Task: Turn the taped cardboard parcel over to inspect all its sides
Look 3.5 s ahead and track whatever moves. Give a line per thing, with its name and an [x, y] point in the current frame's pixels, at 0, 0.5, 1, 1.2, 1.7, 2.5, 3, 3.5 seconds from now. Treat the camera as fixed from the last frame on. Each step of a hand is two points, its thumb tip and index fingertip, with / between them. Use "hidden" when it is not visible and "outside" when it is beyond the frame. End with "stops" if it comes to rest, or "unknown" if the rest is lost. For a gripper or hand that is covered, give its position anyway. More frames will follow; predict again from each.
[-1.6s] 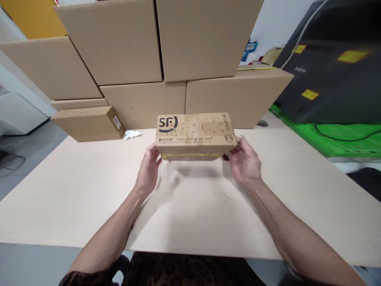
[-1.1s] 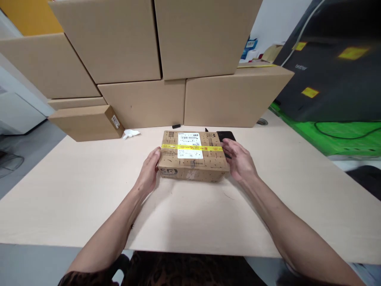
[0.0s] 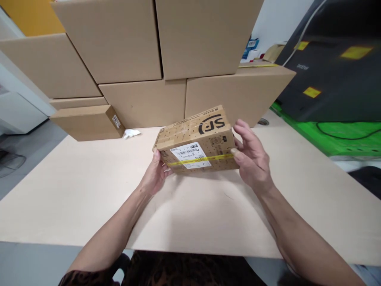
SF cardboard parcel with yellow tape: [198, 141] [195, 142] [194, 133] [192, 129] [205, 133] [187, 146] [207, 166] [212, 163]
left hand: [157, 146]/[169, 145] [155, 147]/[169, 147] [177, 178]/[170, 151] [183, 187]/[181, 163] [186, 191]/[186, 169] [161, 152]/[161, 135] [178, 179]/[178, 147] [193, 200]/[197, 164]
right hand: [234, 153]/[236, 130] [230, 144]/[228, 129] [226, 139]/[214, 140] [209, 150]/[213, 143] [220, 149]/[225, 134] [207, 154]/[200, 147] unknown

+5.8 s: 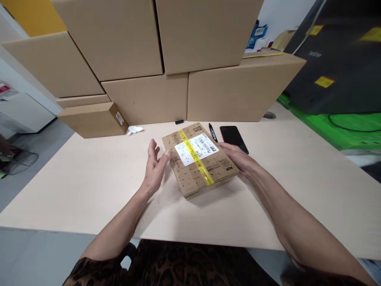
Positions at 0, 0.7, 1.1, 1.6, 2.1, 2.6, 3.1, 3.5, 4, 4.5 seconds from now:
SF cardboard parcel with yellow tape: [198, 159] [195, 139] [200, 148] [193, 161] [193, 143] [191, 136] [190, 146] [194, 146] [198, 151] [202, 153]
left hand: [169, 149]/[155, 137] [153, 157]/[155, 132] [151, 159]/[162, 141] [168, 149]/[165, 146] [154, 156]/[157, 136] [159, 148]/[171, 135] [151, 143]/[164, 140] [164, 154]/[172, 139] [164, 151]/[172, 139] [176, 160]/[179, 144]
right hand: [211, 147]/[208, 147] [237, 137]/[222, 129] [241, 139]/[228, 132] [214, 142]/[211, 145] [246, 134]/[228, 130] [224, 140]/[216, 135] [233, 136]/[219, 139] [214, 142]/[209, 141] [214, 145]/[210, 145] [226, 132]/[219, 139]

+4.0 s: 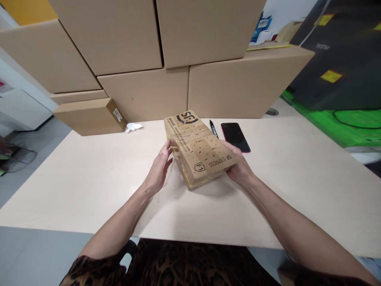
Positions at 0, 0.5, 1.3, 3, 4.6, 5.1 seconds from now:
SF cardboard parcel with yellow tape: [198, 149] [203, 150] [202, 148] [207, 151] [198, 133] [191, 131]
left hand: [163, 149]/[172, 137] [176, 158]/[179, 141] [159, 152]/[168, 133] [151, 154]/[172, 134] [174, 153]/[169, 138] [150, 140]/[171, 143]
right hand: [215, 142]/[210, 142] [228, 129]/[220, 137] [243, 128]/[227, 129] [215, 175]/[235, 122] [222, 141]/[221, 139] [229, 147]/[221, 126]

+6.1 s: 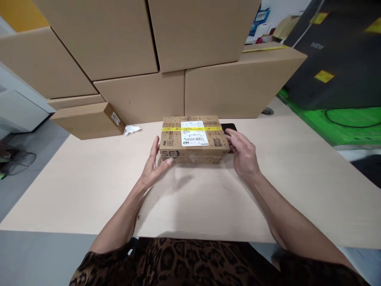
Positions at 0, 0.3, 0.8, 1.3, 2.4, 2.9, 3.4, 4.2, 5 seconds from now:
SF cardboard parcel with yellow tape: [193, 139] [199, 129] [198, 130] [201, 142] [201, 141] [207, 144] [199, 136] [198, 124] [202, 142]
left hand: [172, 160]/[158, 135] [173, 167]/[149, 131] [171, 166]/[160, 137] [169, 159]/[153, 134] [158, 154]/[174, 145] [175, 181]/[160, 133] [166, 157]/[164, 170] [178, 172]/[151, 134] [176, 177]/[143, 137]
right hand: [230, 134]/[226, 130] [249, 132]/[246, 122] [237, 135]/[233, 126] [254, 140]/[245, 123] [237, 135]/[231, 123] [253, 131]/[246, 122] [247, 139]/[236, 126] [244, 131]/[232, 126] [238, 144]/[248, 122]

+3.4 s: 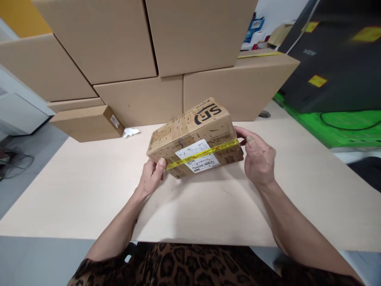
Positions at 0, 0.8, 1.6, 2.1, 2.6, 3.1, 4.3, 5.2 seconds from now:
SF cardboard parcel with yellow tape: [197, 139] [196, 127] [199, 144] [197, 140] [198, 136] [197, 134] [190, 153] [188, 148]
left hand: [164, 160]/[163, 173] [176, 175]/[150, 137] [174, 180]/[141, 139] [171, 175]/[146, 139] [152, 156]/[158, 139] [175, 176]/[150, 138] [165, 156]/[160, 139] [161, 159]/[155, 138]
right hand: [244, 142]/[233, 129] [241, 134]/[230, 129] [235, 146]/[244, 125] [238, 139]/[233, 128] unknown

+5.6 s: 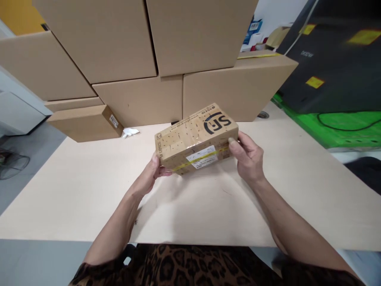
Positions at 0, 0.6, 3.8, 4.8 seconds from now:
SF cardboard parcel with yellow tape: [196, 140] [195, 149] [189, 161] [186, 146]
left hand: [154, 154]/[170, 148] [168, 163]/[155, 139] outside [164, 151]/[161, 141]

